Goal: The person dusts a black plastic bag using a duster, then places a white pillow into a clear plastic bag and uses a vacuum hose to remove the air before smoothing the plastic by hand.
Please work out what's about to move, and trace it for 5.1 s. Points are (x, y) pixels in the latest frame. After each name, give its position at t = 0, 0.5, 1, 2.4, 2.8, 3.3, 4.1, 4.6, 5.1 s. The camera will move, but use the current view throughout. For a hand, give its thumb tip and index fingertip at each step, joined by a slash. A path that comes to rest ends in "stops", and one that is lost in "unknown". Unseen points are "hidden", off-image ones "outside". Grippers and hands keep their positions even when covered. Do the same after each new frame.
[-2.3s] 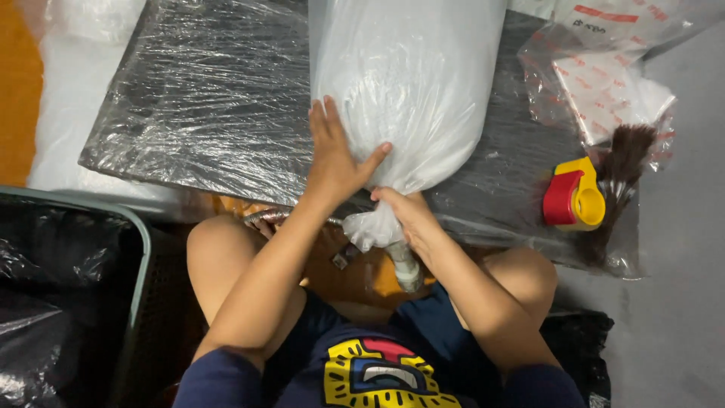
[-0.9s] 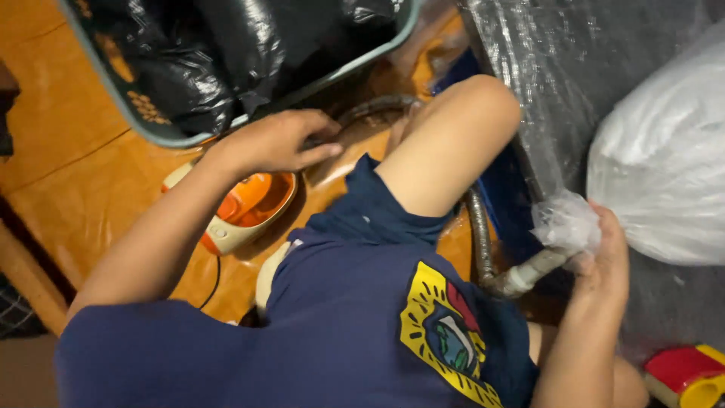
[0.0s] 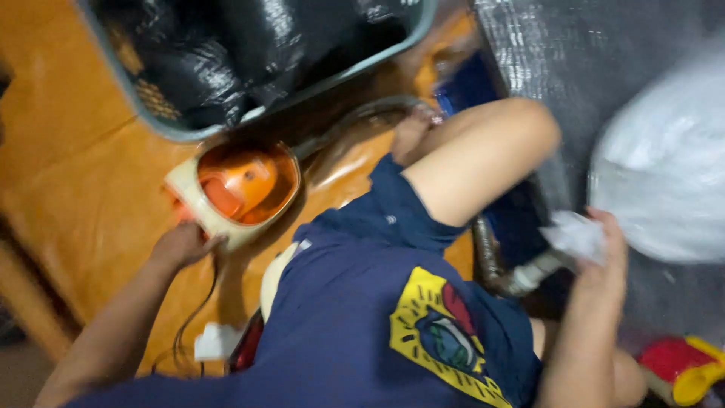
white pillow in clear plastic bag: (674, 164) outside outside outside outside outside outside (718, 178) outside
gray vacuum hose: (512, 282) (544, 295) (519, 302) (525, 303) stops
right hand: (602, 217)/(593, 210) (602, 223)/(596, 229) (580, 237)/(583, 235) (554, 234)/(548, 238) stops

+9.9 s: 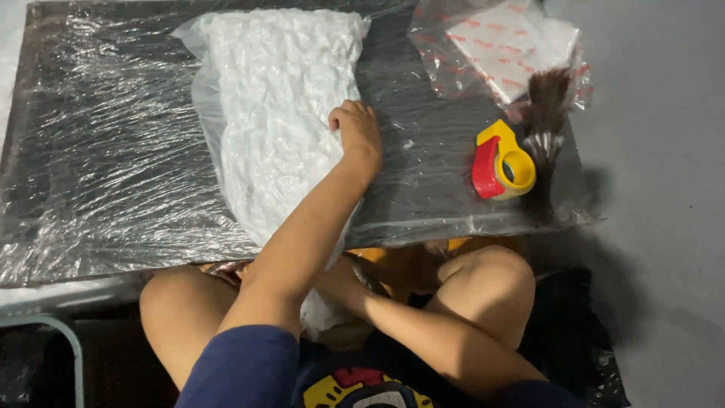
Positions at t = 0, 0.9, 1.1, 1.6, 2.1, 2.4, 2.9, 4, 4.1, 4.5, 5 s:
white pillow in clear plastic bag: (283, 125) (269, 127) (271, 125) (275, 128) (278, 125) (280, 131) (282, 133) (289, 138) stops
left hand: (364, 120)/(356, 120) (362, 105)/(358, 104) (360, 103)/(358, 101) (356, 96)/(350, 91) (347, 88)/(350, 78) (365, 84)/(361, 79) (368, 61)/(365, 61) (368, 58)/(378, 37) (370, 93)/(391, 75) (383, 139)/(378, 135) (387, 206)/(371, 186)
right hand: (293, 271)/(321, 251) (306, 284)/(309, 280) (287, 278)/(312, 260) (298, 281)/(319, 268) (296, 280)/(308, 267) (296, 279)/(301, 251) (303, 293)/(314, 270) (311, 299)/(315, 277) (311, 301)/(313, 277) (307, 300)/(305, 276) (306, 299)/(303, 274)

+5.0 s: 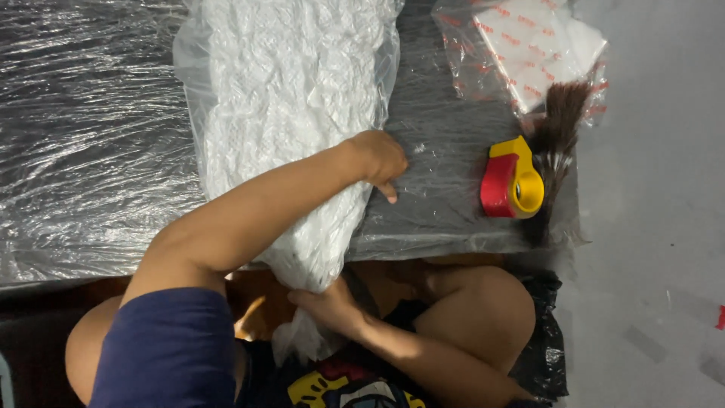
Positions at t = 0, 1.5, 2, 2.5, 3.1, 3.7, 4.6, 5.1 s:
white pillow in clear plastic bag: (294, 113) (310, 118) (318, 113) (315, 118) (315, 118) (319, 117) stops
gray vacuum hose: (360, 290) hidden hidden hidden (309, 270) (318, 273) (373, 326) (374, 326)
right hand: (297, 297)/(295, 268) (306, 292)/(316, 266) (325, 302)/(324, 273) (306, 283)/(326, 254) (320, 274)/(330, 258) (326, 269)/(337, 249) (320, 274)/(331, 262) (319, 277)/(331, 260)

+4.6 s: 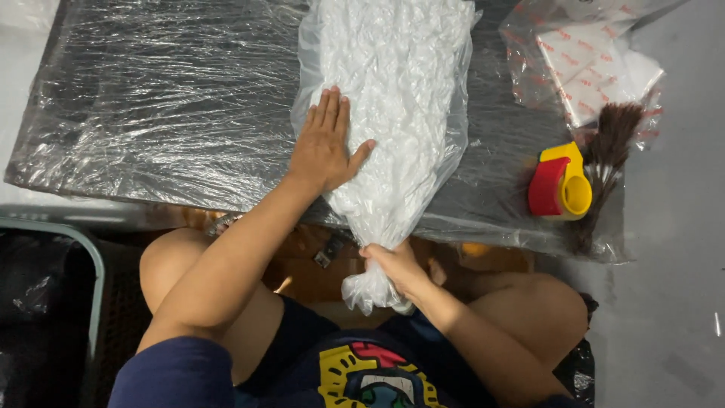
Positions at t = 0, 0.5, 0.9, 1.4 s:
left hand: (375, 141)/(343, 102) (374, 139)/(345, 101) (375, 130)/(346, 93) (307, 55)/(308, 54)

